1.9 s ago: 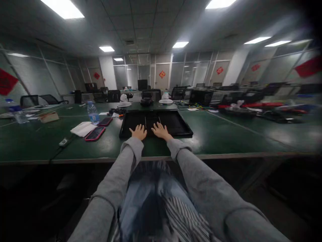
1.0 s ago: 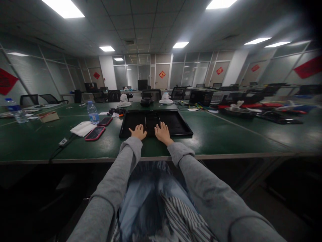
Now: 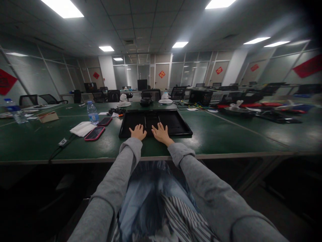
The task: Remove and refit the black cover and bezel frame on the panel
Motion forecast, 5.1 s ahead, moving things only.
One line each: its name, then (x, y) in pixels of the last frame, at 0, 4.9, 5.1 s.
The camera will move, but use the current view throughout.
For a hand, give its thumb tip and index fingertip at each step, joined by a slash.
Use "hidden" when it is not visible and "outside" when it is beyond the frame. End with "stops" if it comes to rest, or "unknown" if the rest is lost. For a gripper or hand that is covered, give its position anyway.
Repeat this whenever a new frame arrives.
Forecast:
left hand: (145, 131)/(145, 125) (124, 131)/(123, 132) (125, 130)/(123, 129)
right hand: (152, 130)/(152, 126) (184, 130)/(183, 128) (183, 131)/(183, 126)

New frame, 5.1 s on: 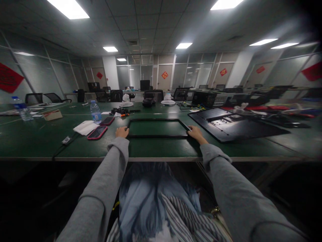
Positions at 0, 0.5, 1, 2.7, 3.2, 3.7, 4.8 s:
black rectangular bezel frame: (157, 128) (157, 128) (158, 128) (158, 114) (155, 103) (159, 103) (158, 120)
black monitor back cover: (230, 124) (230, 124) (230, 124) (226, 125) (195, 124) (170, 124) (158, 124)
left hand: (128, 129)/(127, 128) (134, 130)/(133, 128) (137, 131)/(135, 130) (138, 128)/(135, 129) (136, 124)/(133, 127) (136, 125)/(133, 125) (140, 135)/(136, 133)

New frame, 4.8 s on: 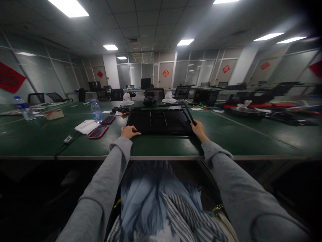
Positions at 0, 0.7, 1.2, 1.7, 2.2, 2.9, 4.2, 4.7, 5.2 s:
black rectangular bezel frame: (158, 118) (159, 121) (159, 122) (158, 122) (159, 122) (162, 121) (157, 122) (190, 119) (230, 119)
black monitor back cover: (158, 122) (158, 122) (158, 122) (158, 122) (158, 122) (158, 122) (157, 123) (190, 121) (230, 121)
left hand: (141, 133)/(136, 131) (128, 128)/(129, 124) (128, 127)/(126, 126) (128, 126)/(127, 128) (128, 127)/(127, 128) (153, 126)/(152, 122) (122, 124)/(122, 121) (122, 125)/(122, 123) (122, 125)/(123, 123)
right hand: (192, 124)/(192, 121) (192, 128)/(190, 122) (191, 127)/(190, 122) (191, 127)/(191, 122) (192, 127)/(192, 123) (168, 123)/(169, 119) (184, 123)/(184, 120) (211, 127)/(215, 124) (243, 137)/(258, 132)

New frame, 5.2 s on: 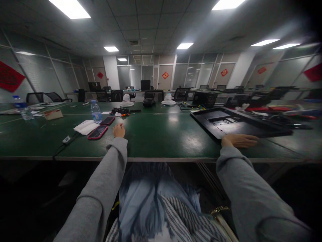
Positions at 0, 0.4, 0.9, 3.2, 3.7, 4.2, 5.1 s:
black rectangular bezel frame: (231, 121) (220, 110) hidden (159, 122) (164, 116) (164, 117) (160, 122)
black monitor back cover: (231, 124) (235, 122) (235, 122) hidden (195, 119) (161, 124) (160, 123)
left hand: (122, 125)/(123, 124) (123, 125)/(123, 123) (124, 122)/(121, 120) (138, 131)/(136, 130) (138, 127)/(136, 127) (139, 129)/(136, 127) (141, 133)/(138, 131)
right hand: (244, 140)/(259, 135) (221, 124)/(235, 115) unknown

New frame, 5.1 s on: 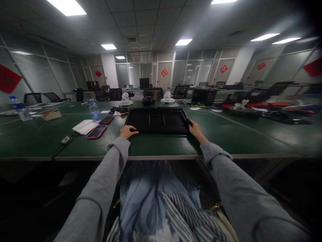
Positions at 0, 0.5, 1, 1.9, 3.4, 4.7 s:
black rectangular bezel frame: (157, 120) (157, 120) (157, 121) (157, 121) (157, 120) (216, 107)
black monitor back cover: (157, 121) (157, 121) (157, 121) (157, 122) (157, 122) (231, 120)
left hand: (138, 132)/(136, 130) (129, 127)/(129, 124) (128, 127)/(128, 127) (126, 126)/(125, 127) (121, 126)/(118, 126) (122, 126)/(119, 126)
right hand: (189, 125)/(190, 120) (189, 126)/(189, 122) (190, 126)/(190, 122) (191, 123)/(190, 122) (187, 124)/(186, 120) (217, 120)/(233, 112)

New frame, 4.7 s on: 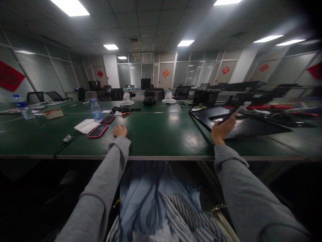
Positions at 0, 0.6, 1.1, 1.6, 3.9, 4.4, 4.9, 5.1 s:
black rectangular bezel frame: (219, 109) (162, 107) (157, 123) (157, 126) (160, 119) (158, 113) (156, 111) (160, 113)
black monitor back cover: (232, 122) (232, 122) (232, 122) (232, 122) hidden hidden (164, 124) (164, 123)
left hand: (124, 126)/(122, 126) (127, 122)/(121, 122) (126, 128)/(126, 128) (127, 130)/(126, 129) (137, 128)/(135, 128) (136, 125)/(135, 125) stops
right hand: (219, 123)/(236, 114) (195, 118)/(202, 108) (190, 128)/(191, 124) (189, 131)/(187, 125) unknown

